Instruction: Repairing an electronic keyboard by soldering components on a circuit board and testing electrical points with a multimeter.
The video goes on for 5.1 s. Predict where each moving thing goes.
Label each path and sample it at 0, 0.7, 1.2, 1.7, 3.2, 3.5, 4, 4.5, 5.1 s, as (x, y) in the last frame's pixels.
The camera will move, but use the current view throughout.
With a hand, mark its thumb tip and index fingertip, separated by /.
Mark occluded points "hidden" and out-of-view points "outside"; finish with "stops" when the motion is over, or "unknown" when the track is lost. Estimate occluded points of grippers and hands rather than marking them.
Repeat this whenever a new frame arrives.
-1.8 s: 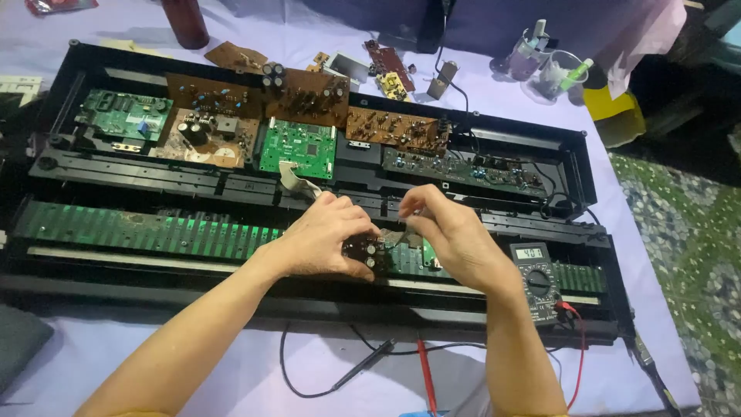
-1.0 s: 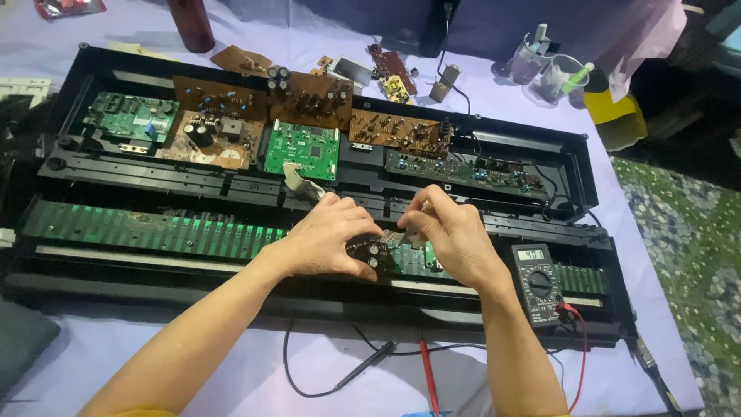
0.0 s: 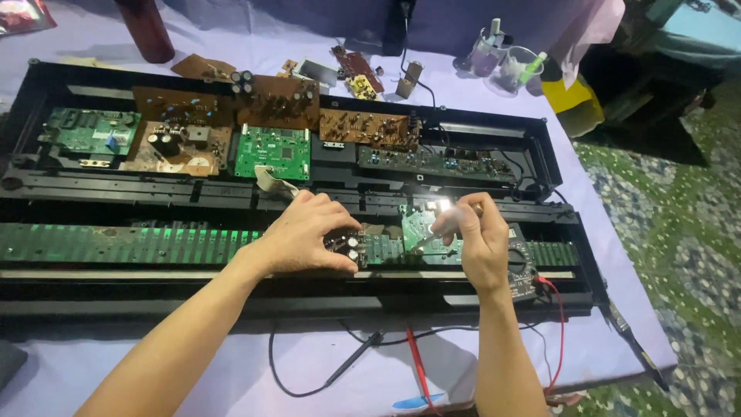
slim metal screwdriver: (443, 229) (435, 232) (426, 233) (414, 234) (426, 229) stops
right hand: (462, 202)/(450, 214) (449, 207)/(437, 216) (444, 208)/(423, 229) (415, 193)/(407, 223) (421, 219)/(429, 195) (418, 215)/(412, 205) (433, 223)/(412, 214) (439, 215)/(420, 197) (428, 226)/(415, 201)

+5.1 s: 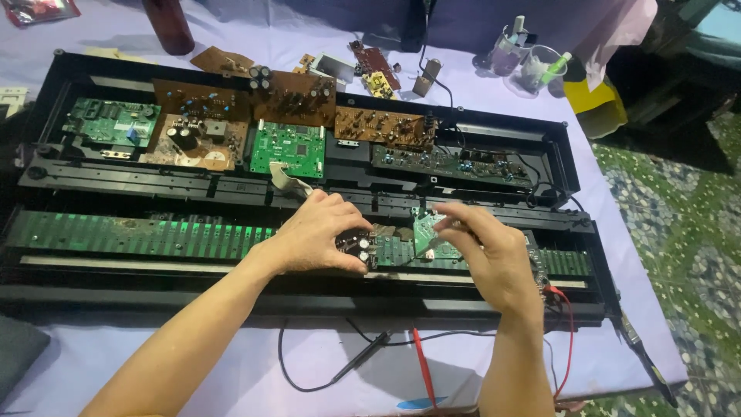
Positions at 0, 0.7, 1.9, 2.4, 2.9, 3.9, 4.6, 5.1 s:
slim metal screwdriver: (439, 239) (438, 237) (437, 240) (437, 236) (436, 239) (493, 239) (487, 241) (472, 253)
right hand: (443, 233)/(432, 206) (444, 216)/(442, 206) (435, 230)/(431, 222) (437, 218)/(437, 220) (437, 228)/(434, 227) (505, 210)/(501, 216) (499, 216)/(487, 228) (507, 211)/(483, 248)

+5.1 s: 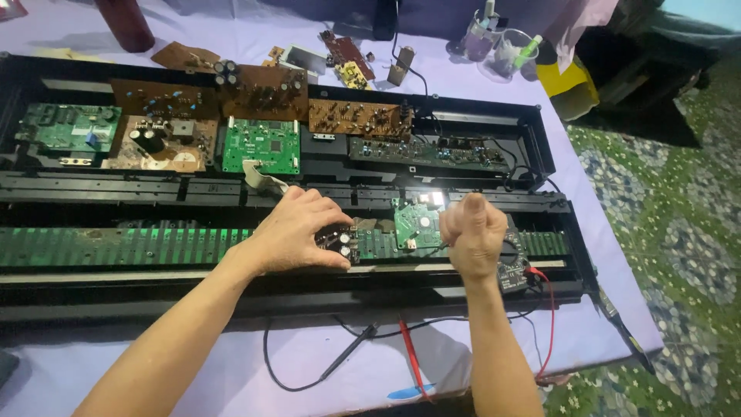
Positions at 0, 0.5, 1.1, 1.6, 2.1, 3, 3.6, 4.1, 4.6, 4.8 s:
slim metal screwdriver: (452, 241) (469, 227) (465, 228) (467, 229) (451, 239) (463, 225) (463, 225) (463, 229) stops
right hand: (482, 197)/(462, 235) (513, 183)/(493, 200) (485, 186)/(474, 198) (472, 208)/(468, 192) (483, 194)/(456, 222) (474, 204)/(473, 196) (486, 213)/(472, 189) (468, 206)/(471, 202) (471, 209)/(466, 185) (478, 229)/(461, 194)

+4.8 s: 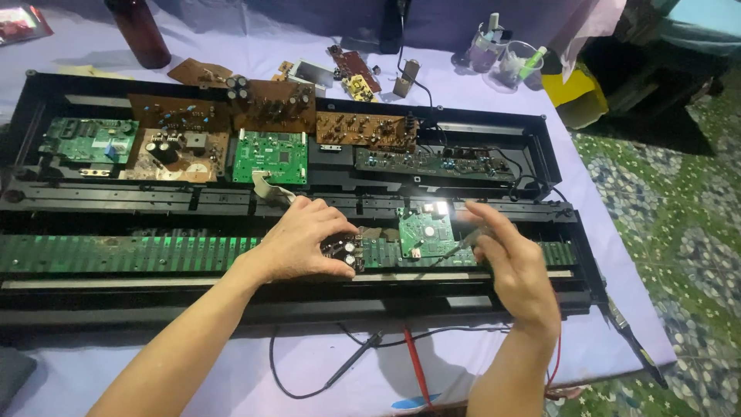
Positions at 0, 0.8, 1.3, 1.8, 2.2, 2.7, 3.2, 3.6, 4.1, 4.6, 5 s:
right hand: (483, 238)/(467, 203) (478, 225)/(470, 209) (463, 233)/(448, 220) (474, 196)/(469, 201) (475, 212)/(496, 199) (479, 212)/(487, 198) (482, 215)/(484, 201) (480, 221)/(483, 201) (490, 220)/(487, 200) (481, 225)/(491, 211) (475, 236)/(471, 212)

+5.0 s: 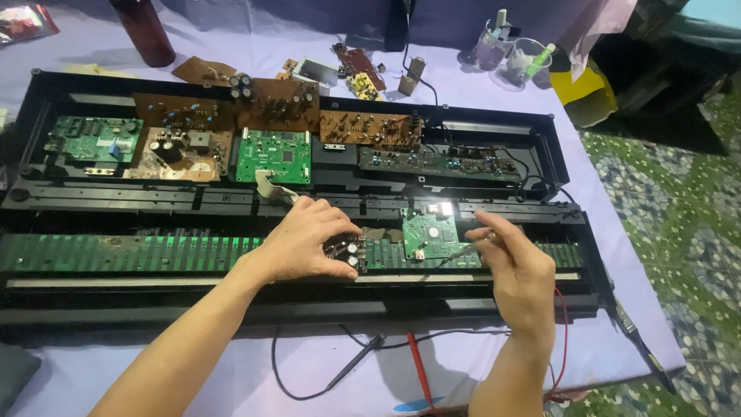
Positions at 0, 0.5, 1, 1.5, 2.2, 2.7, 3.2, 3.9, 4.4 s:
slim metal screwdriver: (472, 247) (473, 247) (474, 247) (473, 247) (470, 245) (469, 247) (471, 245) (466, 243) (405, 226)
left hand: (358, 284)/(355, 236) (358, 284)/(354, 236) (358, 283)/(356, 235) (358, 283)/(355, 236) (358, 282)/(354, 235) (358, 284)/(354, 236) (357, 283)/(354, 236) (314, 225)/(307, 197) (304, 288)/(291, 235)
right hand: (480, 239)/(476, 215) (482, 235)/(478, 209) (483, 240)/(477, 213) (485, 233)/(472, 217) (489, 224)/(481, 225) (480, 236)/(473, 223) (485, 225)/(479, 227) (496, 216)/(484, 215) (434, 197)/(424, 203)

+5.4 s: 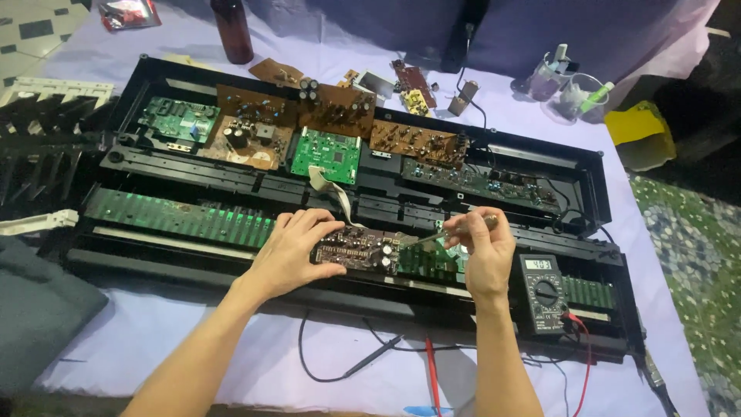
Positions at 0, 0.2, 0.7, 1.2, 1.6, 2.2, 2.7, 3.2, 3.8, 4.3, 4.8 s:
slim metal screwdriver: (449, 233) (449, 232) (446, 233) (442, 234) (440, 232) (430, 227) (411, 233) (413, 237) (443, 231) (428, 233) (427, 233)
right hand: (478, 213)/(472, 215) (476, 212)/(470, 215) (469, 214)/(464, 218) (468, 214)/(462, 217) (460, 214)/(454, 217) (454, 221)/(445, 216) (429, 229)/(423, 224) (426, 234)/(419, 226) (463, 218)/(450, 220) (442, 223)/(434, 223) (442, 223)/(434, 222)

